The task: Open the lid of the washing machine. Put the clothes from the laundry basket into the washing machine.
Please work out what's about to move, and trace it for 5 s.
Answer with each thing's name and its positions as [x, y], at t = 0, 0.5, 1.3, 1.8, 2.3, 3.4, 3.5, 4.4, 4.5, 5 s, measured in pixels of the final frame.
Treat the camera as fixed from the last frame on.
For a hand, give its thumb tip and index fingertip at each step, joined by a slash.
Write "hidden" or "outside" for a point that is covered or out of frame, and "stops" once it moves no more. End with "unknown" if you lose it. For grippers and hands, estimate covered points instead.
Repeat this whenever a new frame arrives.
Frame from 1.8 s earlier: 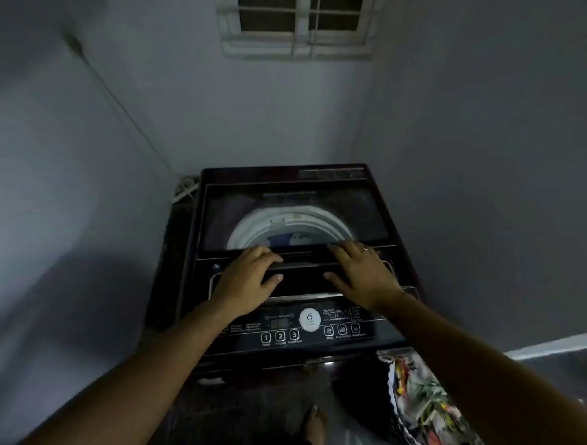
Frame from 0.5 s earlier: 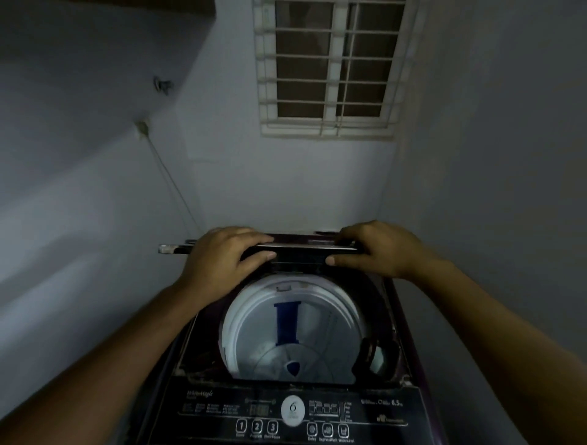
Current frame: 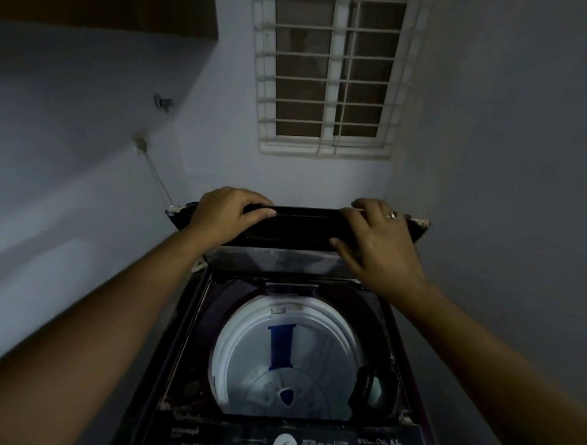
washing machine lid with glass panel: [295, 243] [298, 234] [304, 231] [304, 232] [303, 217] stops
left hand: [274, 210]/[273, 205] [274, 214]/[271, 182] [282, 207]/[277, 162] [277, 214]/[275, 174] [306, 241]/[310, 203] outside outside outside outside outside
right hand: [338, 237]/[348, 212] [332, 222]/[343, 186] [318, 215]/[325, 178] [320, 219]/[326, 183] [354, 247]/[367, 209] outside outside outside outside outside

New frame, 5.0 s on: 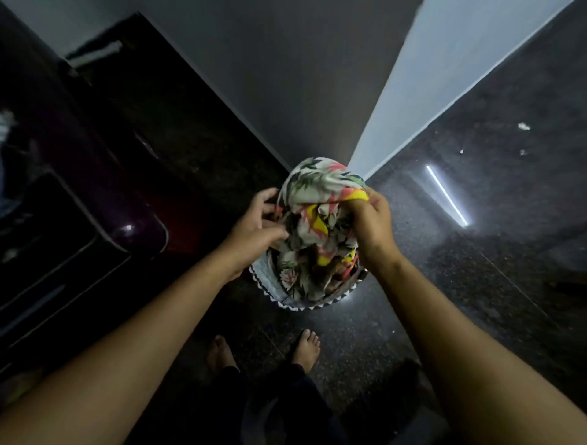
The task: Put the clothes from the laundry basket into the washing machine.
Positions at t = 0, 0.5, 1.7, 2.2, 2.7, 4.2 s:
colorful floral patterned cloth: [316, 220] [312, 210] hidden hidden hidden outside
left hand: [287, 233]/[278, 191] [311, 174]/[298, 130] unknown
right hand: [338, 197]/[328, 190] [324, 146]/[323, 95] unknown

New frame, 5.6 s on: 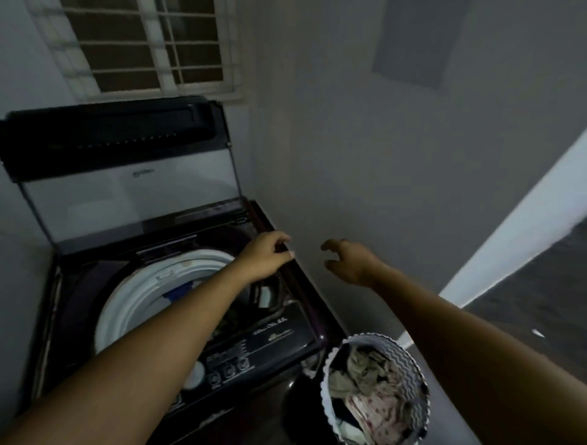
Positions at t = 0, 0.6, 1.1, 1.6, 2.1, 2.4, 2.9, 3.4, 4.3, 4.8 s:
pink striped garment: [378, 415] [378, 415] [378, 415] [378, 415] [378, 415] [378, 401] [407, 363] [440, 315] [506, 297] [502, 279]
beige garment: [360, 370] [360, 370] [360, 370] [357, 369] [356, 359] [357, 363] [360, 386] stops
left hand: [294, 254]/[290, 240] [394, 347]/[389, 338] [363, 379]/[355, 367] [352, 387]/[346, 373] [351, 363]/[346, 360] [354, 369]/[343, 355] [401, 396]/[383, 373] [414, 322]/[430, 326] [438, 340]/[436, 283] [472, 238]/[474, 225]
right hand: [328, 262]/[325, 247] [417, 365]/[411, 352] [372, 385]/[375, 369] [370, 372]/[365, 367] [377, 388]/[385, 381] [382, 422]/[383, 417] [408, 357]/[401, 354] [426, 386]/[425, 345] [510, 252]/[483, 249] [477, 306]/[477, 258]

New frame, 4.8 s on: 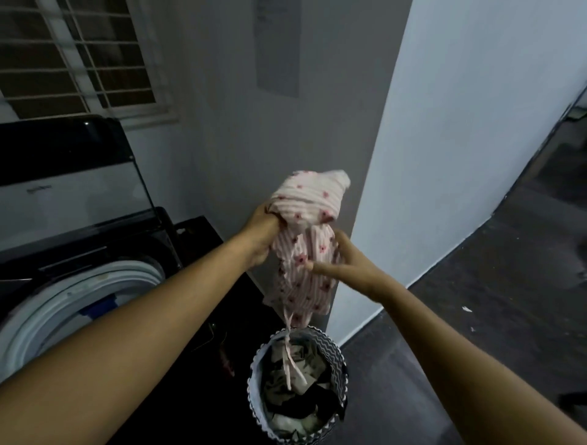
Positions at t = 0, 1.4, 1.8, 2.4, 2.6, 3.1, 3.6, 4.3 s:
pink striped garment: [305, 239] [45, 293] [80, 331] [90, 358] [90, 358] hidden hidden hidden
left hand: [299, 212]/[304, 203] [27, 299]/[21, 287] [60, 338]/[48, 340] [50, 342]/[59, 341] [56, 311]/[61, 311] [158, 246]/[159, 248] [288, 302]/[287, 303] [289, 377]/[292, 373]
right hand: [307, 267]/[322, 231] [92, 278]/[90, 282] [113, 311]/[126, 309] [113, 319]/[122, 316] [110, 296]/[116, 295] [198, 250]/[200, 250] [310, 313]/[309, 313] [300, 386]/[302, 360]

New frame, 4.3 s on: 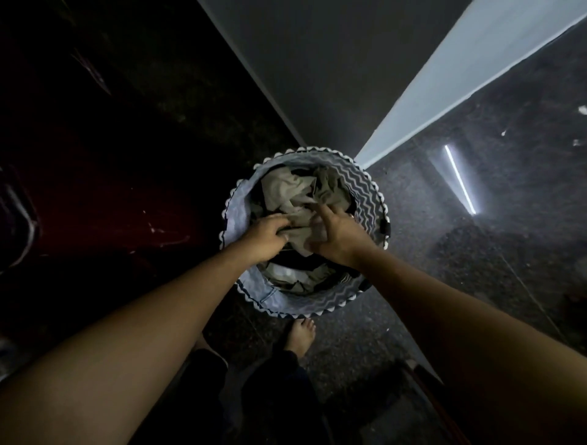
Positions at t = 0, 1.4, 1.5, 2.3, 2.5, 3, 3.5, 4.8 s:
beige garment: [298, 209] [290, 187] [264, 149] hidden outside outside outside hidden
left hand: [289, 234]/[295, 225] [208, 153]/[260, 170] [105, 65]/[206, 103] unknown
right hand: [307, 248]/[313, 205] [357, 191]/[360, 174] [345, 144]/[349, 125] unknown

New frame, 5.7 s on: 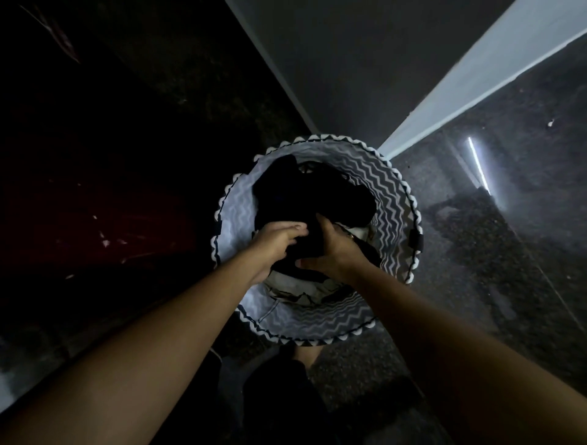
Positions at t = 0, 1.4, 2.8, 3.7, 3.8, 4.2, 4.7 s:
dark navy garment: [307, 206] [304, 235] hidden hidden hidden hidden hidden
left hand: [301, 230]/[306, 226] [269, 260]/[291, 251] unknown
right hand: [297, 263]/[319, 211] [339, 238]/[327, 223] unknown

